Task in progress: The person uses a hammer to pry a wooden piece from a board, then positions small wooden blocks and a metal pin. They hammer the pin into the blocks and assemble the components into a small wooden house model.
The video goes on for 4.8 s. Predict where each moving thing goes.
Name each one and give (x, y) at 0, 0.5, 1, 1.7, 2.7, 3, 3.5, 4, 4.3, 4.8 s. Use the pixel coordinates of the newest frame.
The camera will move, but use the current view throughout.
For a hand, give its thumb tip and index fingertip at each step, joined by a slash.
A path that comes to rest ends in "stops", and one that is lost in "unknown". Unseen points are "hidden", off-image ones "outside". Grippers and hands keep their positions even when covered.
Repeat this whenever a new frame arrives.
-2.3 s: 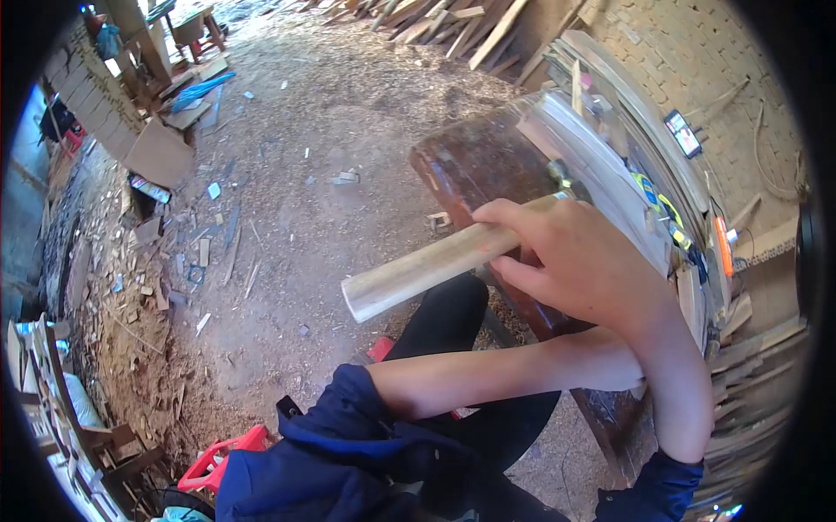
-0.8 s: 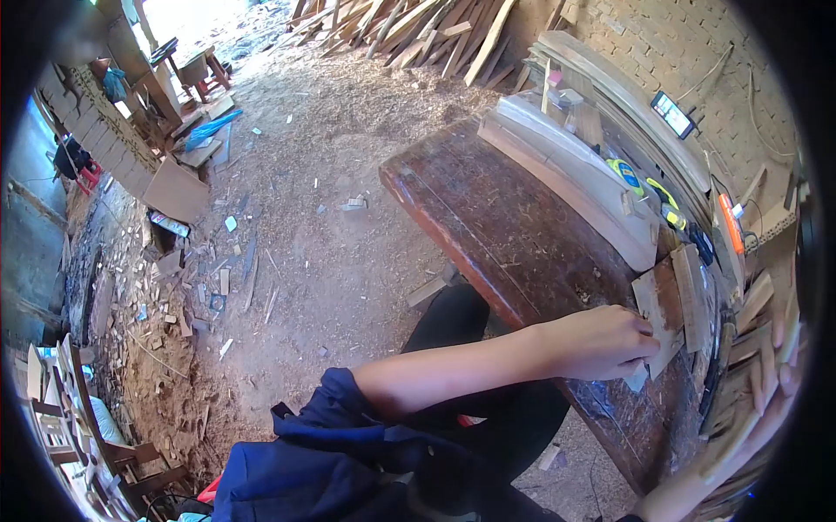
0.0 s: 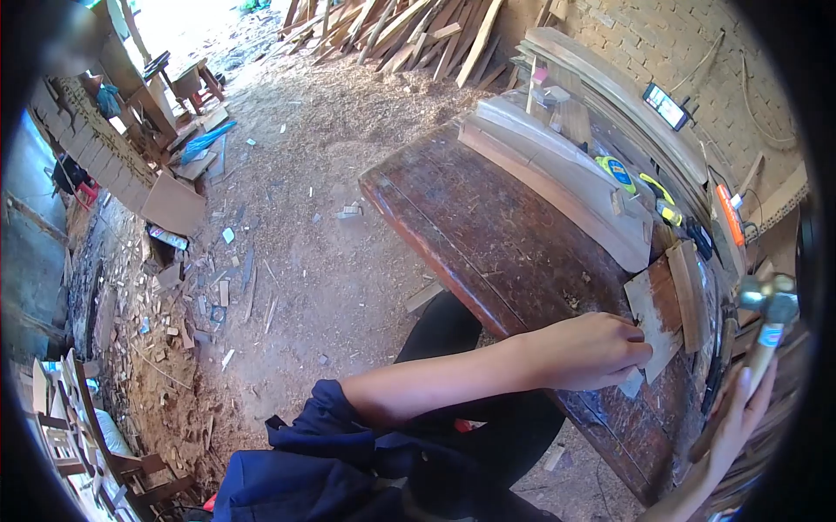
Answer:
claw hammer with pale wooden handle: (760, 355) (713, 387) (689, 404) (679, 412) (699, 407) (688, 410) (699, 416) (674, 410) (696, 407) (674, 407)
left hand: (627, 372)/(631, 358) (627, 368)/(653, 338) (627, 371)/(669, 323) (626, 369)/(669, 325) (626, 368)/(668, 328) (628, 368)/(670, 327) (627, 367)/(670, 327) (625, 368)/(666, 328) stops
right hand: (749, 372)/(757, 352) (695, 403)/(719, 380) (672, 420)/(696, 395) (665, 425)/(692, 407) (676, 416)/(699, 397) (671, 421)/(693, 402) (673, 421)/(700, 404) (663, 424)/(689, 408) (675, 419)/(698, 398) (660, 422)/(684, 404)

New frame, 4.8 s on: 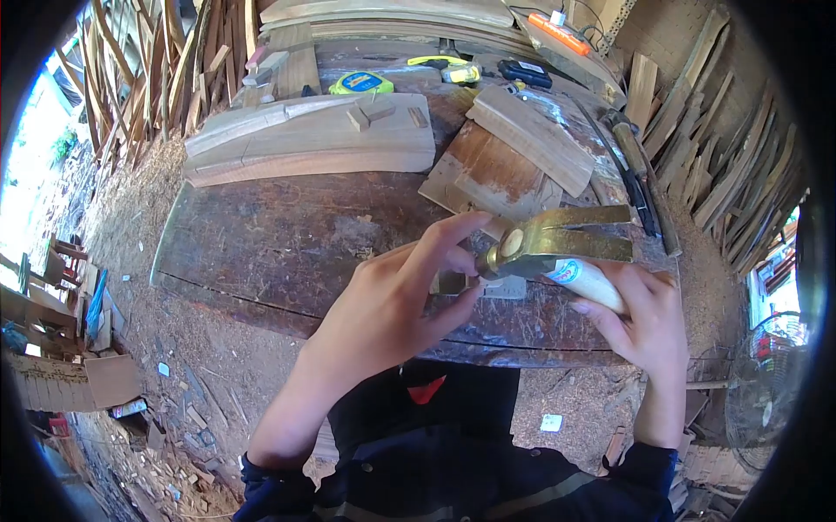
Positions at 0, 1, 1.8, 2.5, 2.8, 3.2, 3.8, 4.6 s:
claw hammer with pale wooden handle: (584, 281) (591, 297) (605, 281) (612, 287) (608, 310) (586, 307) (609, 308) (593, 297)
small narrow wooden block: (486, 278) (480, 277) (487, 276) (487, 276) (487, 277) (486, 278) (486, 279) (469, 301)
left hand: (470, 296)/(480, 220) (458, 293)/(463, 267) stops
right hand: (574, 310)/(596, 268) (576, 313)/(602, 277) (584, 306)/(606, 266) (596, 327)/(610, 274) (592, 364)/(620, 290) (590, 365)/(609, 294) (590, 367)/(625, 292) (590, 347)/(612, 285)

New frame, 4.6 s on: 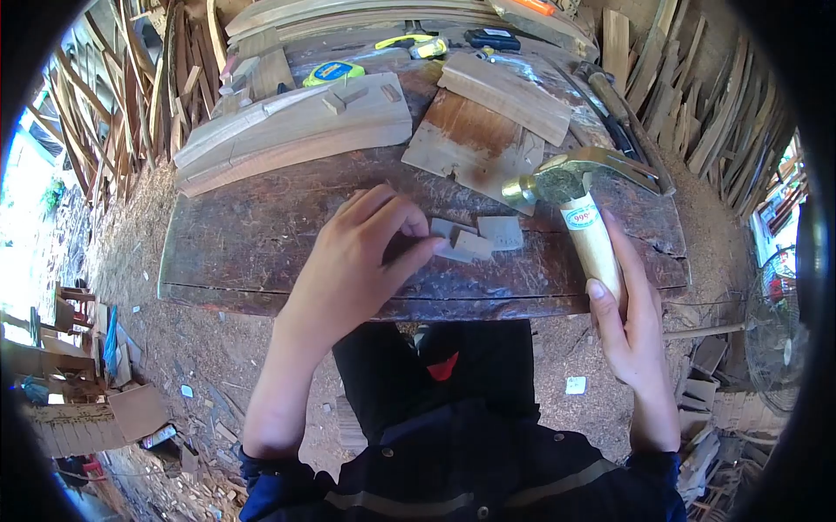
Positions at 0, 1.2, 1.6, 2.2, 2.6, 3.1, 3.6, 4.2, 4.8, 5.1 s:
claw hammer with pale wooden handle: (592, 241) (588, 168) (533, 138) (547, 152) (558, 176) (597, 208) stops
reddish wooden block assembly: hidden hidden hidden hidden hidden outside outside outside (674, 476) (721, 400)
left hand: (435, 249)/(411, 232) (386, 272)/(382, 251) (362, 293)/(352, 273) (352, 270)/(352, 247) (414, 207)/(416, 182) (417, 242)/(418, 226) (399, 253)/(408, 241) (394, 252)/(403, 234) (398, 246)/(405, 229) (393, 233)/(398, 222)
right hand: (594, 284)/(605, 219) (590, 203)/(590, 149) (548, 188)/(546, 136) (558, 189)/(556, 145) (579, 235)/(594, 188) (552, 378)/(565, 363) (653, 484)/(631, 474) (627, 520)/(608, 519) (642, 432)/(639, 421) (686, 371)/(681, 348)

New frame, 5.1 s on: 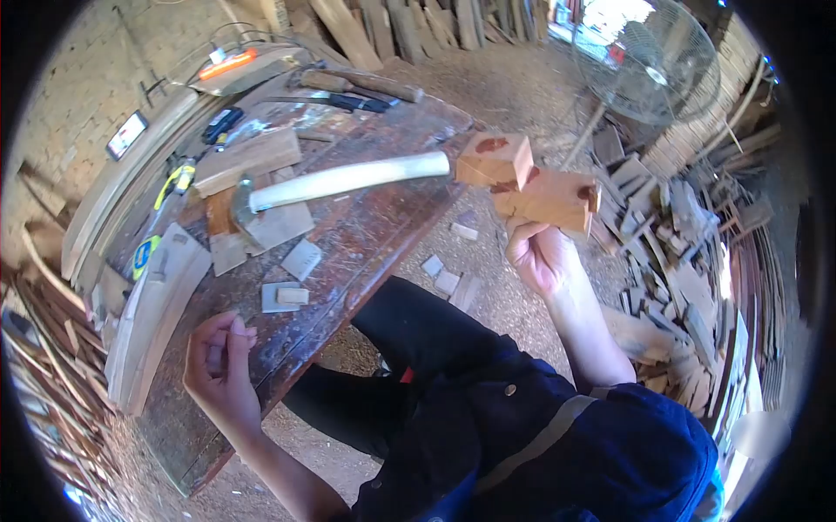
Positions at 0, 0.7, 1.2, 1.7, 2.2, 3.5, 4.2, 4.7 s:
reddish wooden block assembly: (529, 185) (349, 83) (284, 164) (244, 242) (289, 254) hidden hidden hidden
left hand: (232, 324)/(230, 316) (189, 246)/(198, 235) (207, 150)/(215, 143) (191, 161)/(198, 156) (169, 187)/(171, 181) (226, 307)/(222, 297) (250, 313)/(246, 298) (247, 311)/(245, 299)
right hand: (537, 188)/(514, 181) (391, 81)/(403, 49) (301, 182)/(319, 133) (274, 307)/(263, 204) (285, 323)/(253, 213) (670, 238)/(670, 234) (499, 211)/(490, 199) (518, 212)/(505, 203)

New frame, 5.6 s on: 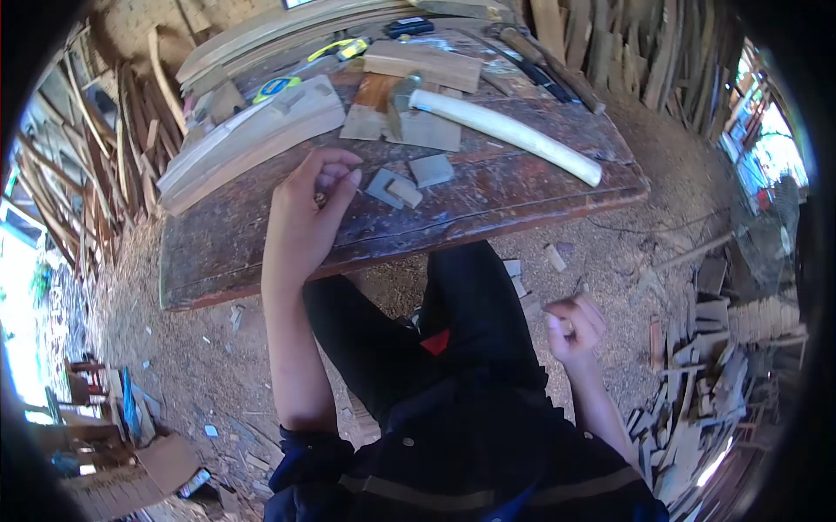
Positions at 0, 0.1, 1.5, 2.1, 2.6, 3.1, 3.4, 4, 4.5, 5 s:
claw hammer with pale wooden handle: (499, 128) (499, 128) (499, 128) (499, 128) (499, 128) (468, 110) (466, 103) (473, 110) (472, 114) (474, 117)
thin metal pin: (359, 191) (358, 189) hidden hidden hidden hidden hidden hidden hidden (329, 176)
flat square wooden piece: (388, 188) (388, 188) (355, 199) (341, 204) (347, 199) stops
left hand: (353, 175)/(351, 162) (351, 175)/(350, 162) (323, 178)/(281, 153) (330, 177)/(322, 164) (318, 175)/(313, 161) (303, 192)/(296, 179) (313, 208)/(305, 189) (312, 210)/(308, 189) (317, 201)/(314, 183) (324, 191)/(318, 182)
right hand: (556, 313)/(557, 311) (511, 272)/(517, 260) (373, 213)/(361, 178) (380, 203)/(363, 166) (526, 141)/(523, 99) (468, 137)/(476, 105) (464, 130)/(461, 100) (462, 132)/(458, 95) (459, 130)/(450, 86) (461, 132)/(453, 88)

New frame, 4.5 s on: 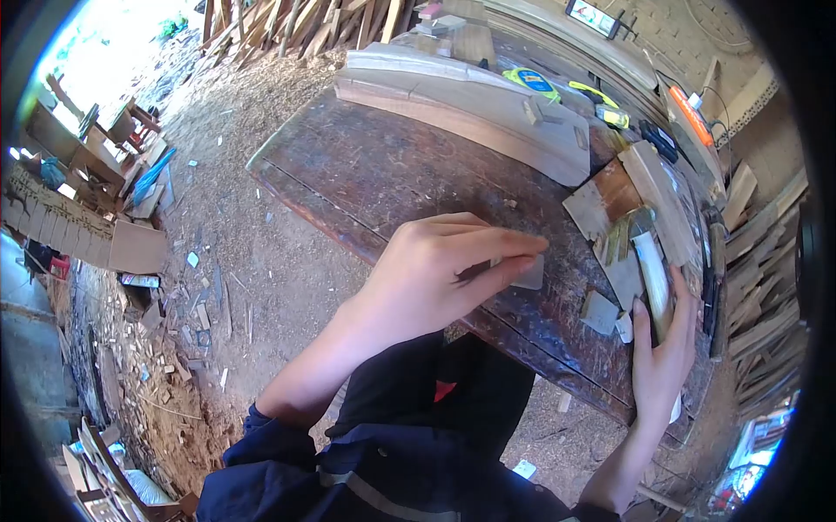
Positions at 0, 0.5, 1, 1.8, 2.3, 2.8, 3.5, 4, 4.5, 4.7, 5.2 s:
claw hammer with pale wooden handle: (654, 284) (651, 287) (653, 283) (728, 266) (683, 264) (649, 284) (642, 284) (643, 281) stops
left hand: (515, 266)/(530, 247) (527, 260)/(530, 246) (523, 273)/(532, 259) (523, 290)/(514, 273) (521, 288)/(524, 262) (510, 280)/(529, 196) (516, 284)/(536, 221) stops
right hand: (648, 306)/(677, 267) (647, 309)/(677, 270) (649, 310)/(676, 271) (710, 302)/(737, 270) (677, 281)/(698, 249) (619, 304)/(646, 274) (616, 304)/(640, 275) (629, 304)/(644, 272) (628, 304)/(641, 269) (629, 301)/(642, 268) (634, 299)/(648, 263)

